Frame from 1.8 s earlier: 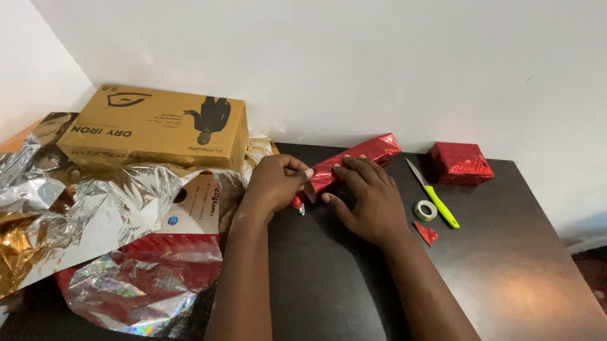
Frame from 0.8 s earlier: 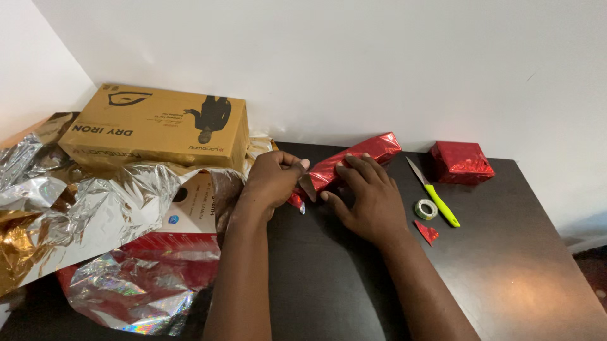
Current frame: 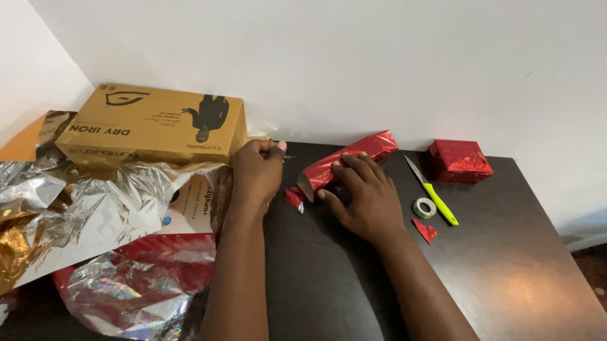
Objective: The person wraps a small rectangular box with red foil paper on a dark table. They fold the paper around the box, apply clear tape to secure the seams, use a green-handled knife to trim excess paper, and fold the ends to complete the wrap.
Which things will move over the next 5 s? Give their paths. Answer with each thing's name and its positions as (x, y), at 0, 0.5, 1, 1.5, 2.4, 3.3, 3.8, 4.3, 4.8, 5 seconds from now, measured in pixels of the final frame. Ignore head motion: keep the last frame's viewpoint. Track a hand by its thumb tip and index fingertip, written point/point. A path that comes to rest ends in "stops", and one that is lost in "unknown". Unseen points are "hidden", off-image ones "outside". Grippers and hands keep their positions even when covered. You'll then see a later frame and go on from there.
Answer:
long box wrapped in red foil: (348, 161) (348, 161) (348, 163) (349, 164) (379, 148) (358, 148) (370, 144) (365, 153) (371, 153) (372, 149)
left hand: (286, 144)/(284, 152) (287, 156)/(280, 142) (291, 149)/(283, 154) (291, 139)/(287, 143) (357, 192)/(345, 145) (358, 181)/(334, 143) (357, 178)/(344, 150) (350, 175)/(347, 151) (352, 162)/(343, 128) (356, 161)/(339, 123)
right hand: (324, 195)/(338, 165) (324, 195)/(340, 165) (346, 175)/(359, 155) (354, 172)/(363, 161) (369, 165)/(388, 148) (357, 178)/(389, 144) (362, 177)/(394, 149) (355, 182)/(385, 148) (354, 176)/(385, 148) (353, 177)/(390, 150)

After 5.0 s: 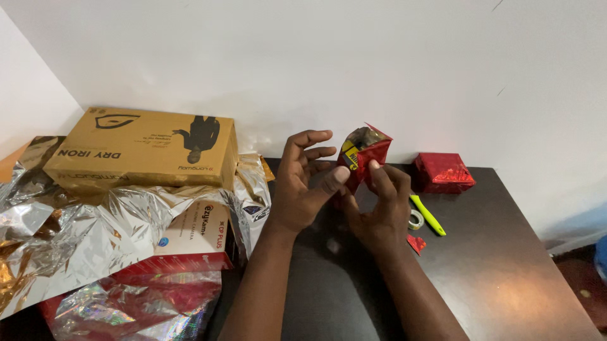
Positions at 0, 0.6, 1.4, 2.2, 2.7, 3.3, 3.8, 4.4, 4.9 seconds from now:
long box wrapped in red foil: (359, 163) (358, 165) (347, 160) (355, 166) (350, 159) (360, 167) (358, 177) (351, 171) (355, 169)
left hand: (344, 175)/(327, 138) (353, 187)/(337, 152) (353, 180)/(330, 157) (352, 189)/(335, 145) (358, 183)/(328, 141) (358, 191)/(341, 145) (356, 201)/(343, 150) (354, 190)/(338, 152) (355, 194)/(342, 156)
right hand: (343, 190)/(377, 163) (370, 183)/(389, 167) (354, 185)/(369, 167) (349, 187)/(364, 162) (347, 190)/(368, 167) (349, 188)/(365, 164) (362, 188)/(387, 163) (349, 189)/(361, 167) (343, 190)/(362, 166)

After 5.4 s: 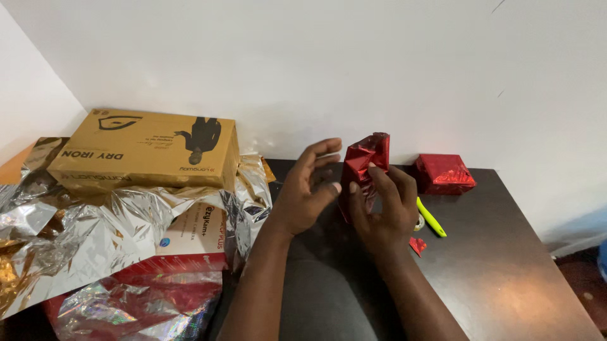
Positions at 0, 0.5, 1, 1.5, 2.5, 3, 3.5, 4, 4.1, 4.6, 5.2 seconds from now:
long box wrapped in red foil: (361, 175) (353, 173) (354, 174) (351, 175) (342, 180) (343, 186) (345, 183) (349, 181) (348, 181) (345, 184) (343, 184)
left hand: (343, 184)/(338, 141) (339, 163)/(332, 158) (339, 165)/(318, 137) (348, 172)/(340, 144) (329, 169)/(326, 134) (341, 174)/(341, 144) (328, 170)/(339, 171) (328, 175)/(336, 172) (325, 176)/(336, 172) (324, 173)/(338, 168) (321, 178)/(337, 176)
right hand: (353, 185)/(372, 166) (340, 192)/(353, 170) (344, 191)/(357, 170) (344, 195)/(352, 172) (335, 199)/(339, 181) (332, 201)/(336, 181) (336, 197)/(340, 175) (334, 196)/(340, 175) (332, 198)/(345, 177) (332, 195)/(345, 179) (333, 196)/(349, 174)

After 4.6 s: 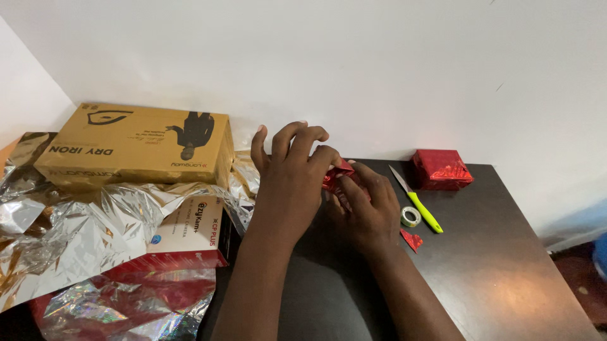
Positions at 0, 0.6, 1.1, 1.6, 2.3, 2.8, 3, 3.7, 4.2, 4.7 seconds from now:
left hand: (321, 168)/(334, 163) (317, 174)/(333, 172) (329, 188)/(333, 161) (322, 168)/(324, 170) (325, 174)/(325, 178) (337, 177)/(330, 157) (336, 170)/(312, 127) (333, 171)/(323, 156) (312, 144)/(309, 156) (310, 154)/(301, 160)
right hand: (328, 190)/(341, 175) (329, 191)/(345, 169) (334, 187)/(354, 169) (334, 189)/(351, 173) (333, 190)/(349, 172) (329, 195)/(342, 176) (327, 196)/(343, 177) (324, 198)/(336, 178) (325, 195)/(334, 177) (325, 195)/(330, 181)

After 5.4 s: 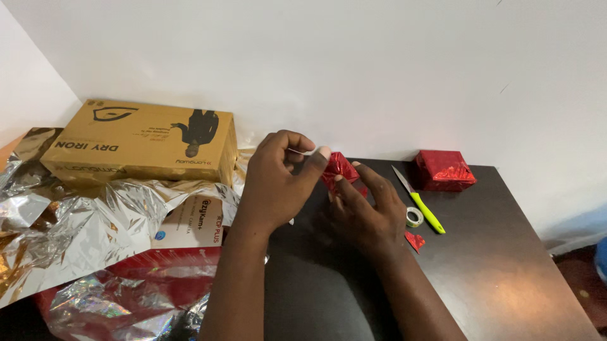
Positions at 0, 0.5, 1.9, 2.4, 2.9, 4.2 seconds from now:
left hand: (324, 156)/(310, 153) (321, 163)/(313, 163) (333, 172)/(324, 158) (338, 166)/(336, 160) (345, 165)/(337, 145) (339, 164)/(340, 156)
right hand: (334, 191)/(339, 175) (326, 196)/(329, 181) (330, 191)/(336, 178) (335, 188)/(342, 173) (336, 187)/(348, 172) (339, 189)/(350, 172)

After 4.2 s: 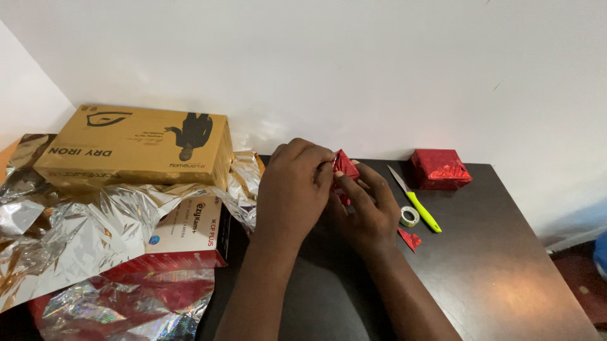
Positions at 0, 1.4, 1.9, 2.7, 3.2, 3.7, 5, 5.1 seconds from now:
long box wrapped in red foil: (343, 175) (346, 174) (339, 173) (346, 173) (337, 172) (326, 167) (342, 159) (343, 158)
small roll of clear tape: (409, 216) (409, 216) (409, 216) (409, 216) (409, 216) hidden (391, 165) (388, 164)
left hand: (330, 164)/(330, 156) (352, 190)/(352, 165) (345, 176)/(337, 156) (353, 189)/(348, 163) (346, 163)/(333, 147) (334, 156)/(323, 139) (352, 177)/(344, 156) (351, 178)/(344, 157)
right hand: (331, 189)/(341, 172) (341, 188)/(361, 168) (340, 189)/(366, 161) (348, 187)/(363, 164) (371, 182)/(389, 156) (385, 182)/(392, 182) (382, 170)/(406, 148) (378, 172)/(407, 147)

